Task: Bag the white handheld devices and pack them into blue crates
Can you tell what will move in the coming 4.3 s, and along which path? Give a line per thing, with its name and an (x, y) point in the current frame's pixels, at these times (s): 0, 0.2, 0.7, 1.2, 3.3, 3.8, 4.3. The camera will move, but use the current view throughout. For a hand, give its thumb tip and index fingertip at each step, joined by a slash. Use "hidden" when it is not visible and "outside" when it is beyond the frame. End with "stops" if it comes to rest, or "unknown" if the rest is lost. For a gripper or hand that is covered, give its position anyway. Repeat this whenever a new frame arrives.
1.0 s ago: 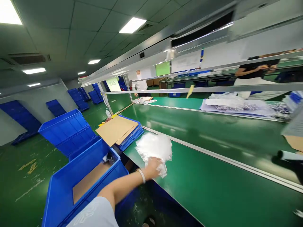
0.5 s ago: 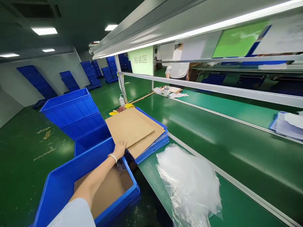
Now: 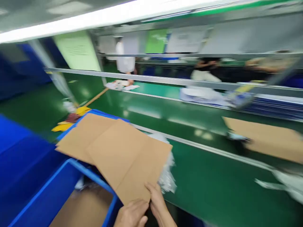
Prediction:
brown cardboard sheet: (129, 159) (202, 183) hidden hidden hidden hidden hidden
left hand: (144, 218)/(149, 202) (145, 201)/(152, 190) outside unknown
right hand: (144, 180)/(142, 175) outside unknown

